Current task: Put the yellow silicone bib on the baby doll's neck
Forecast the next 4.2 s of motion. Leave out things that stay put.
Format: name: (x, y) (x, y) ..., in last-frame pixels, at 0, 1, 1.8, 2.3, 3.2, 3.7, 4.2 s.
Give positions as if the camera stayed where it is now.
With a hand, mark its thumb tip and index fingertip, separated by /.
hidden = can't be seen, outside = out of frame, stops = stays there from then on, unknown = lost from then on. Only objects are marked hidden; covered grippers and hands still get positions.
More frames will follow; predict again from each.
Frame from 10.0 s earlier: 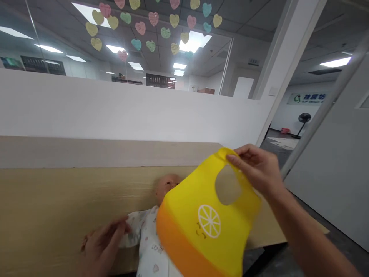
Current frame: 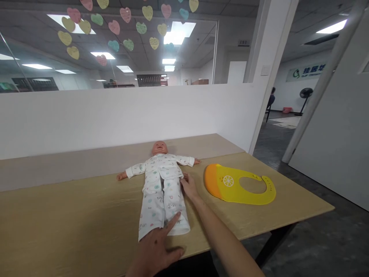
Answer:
left hand: (178, 251)/(176, 219) (171, 231)/(174, 211) (165, 230)/(171, 209) (166, 230)/(171, 210) (168, 226)/(166, 212) (165, 229)/(165, 214) (163, 227)/(165, 215)
right hand: (182, 180)/(181, 174) (181, 181)/(180, 175) (181, 182)/(179, 176) (202, 196)/(201, 190) (275, 207)/(277, 203) (265, 206)/(267, 201) (256, 186)/(256, 185)

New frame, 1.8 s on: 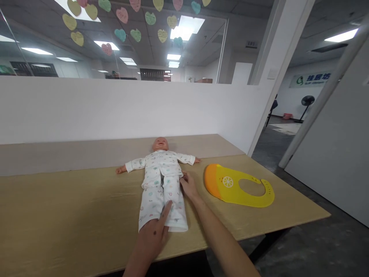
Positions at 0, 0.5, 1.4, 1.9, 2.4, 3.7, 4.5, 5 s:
yellow silicone bib: (236, 185) (236, 185) (236, 185) (236, 185) (234, 184) (175, 197) (163, 159) (164, 162)
left hand: (163, 225)/(169, 205) (164, 225)/(170, 206) (167, 222)/(166, 208) (163, 224)/(164, 210) (161, 222)/(164, 210) (124, 193)/(141, 192) (149, 143)/(151, 141) (155, 145)/(154, 145)
right hand: (181, 179)/(179, 173) (202, 194)/(201, 189) (273, 209)/(275, 205) (263, 208)/(265, 203) (255, 188)/(255, 187) (187, 147)/(176, 144) (172, 133)/(169, 131) (171, 140)/(171, 141)

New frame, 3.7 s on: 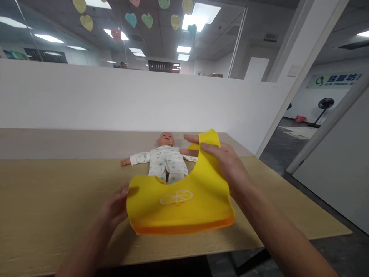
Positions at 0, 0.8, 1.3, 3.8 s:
yellow silicone bib: (182, 199) (168, 155) (168, 159) (171, 164)
left hand: (128, 188)/(145, 188) (155, 138)/(157, 136) (161, 141)/(160, 141) (161, 146)/(161, 140)
right hand: (201, 147)/(187, 141) (179, 130)/(177, 127) (177, 137)/(177, 138) (169, 140)/(169, 142)

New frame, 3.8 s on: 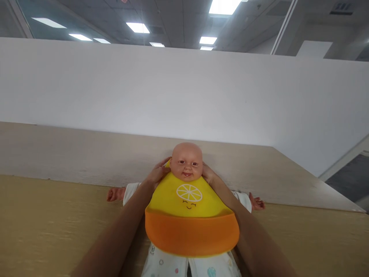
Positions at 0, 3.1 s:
baby doll in white pajamas: (190, 260) (179, 266)
left hand: (174, 172)/(175, 157) (169, 165)/(169, 164)

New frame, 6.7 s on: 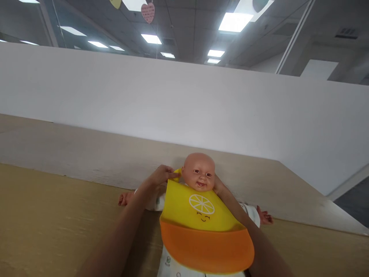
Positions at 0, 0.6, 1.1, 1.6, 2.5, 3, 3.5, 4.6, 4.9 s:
yellow silicone bib: (203, 222) (203, 223) (203, 223) (200, 221) (194, 216) (194, 212) (194, 206) (194, 203) (192, 202)
baby doll in white pajamas: (199, 231) (201, 231) (204, 232) (206, 235) (204, 242) (202, 253) stops
left hand: (182, 176)/(176, 180) (180, 172)/(174, 177) (180, 171)/(176, 175) (181, 171)/(182, 167) (182, 172)/(185, 172) (178, 175)/(183, 176) (182, 176)/(181, 170) (180, 181)/(181, 180) (181, 179)/(185, 182)
right hand: (200, 173)/(200, 174) (201, 175)/(200, 175) (201, 173)/(201, 175) (201, 174)/(201, 172) (206, 174)/(203, 174) (206, 178)/(203, 179) unknown

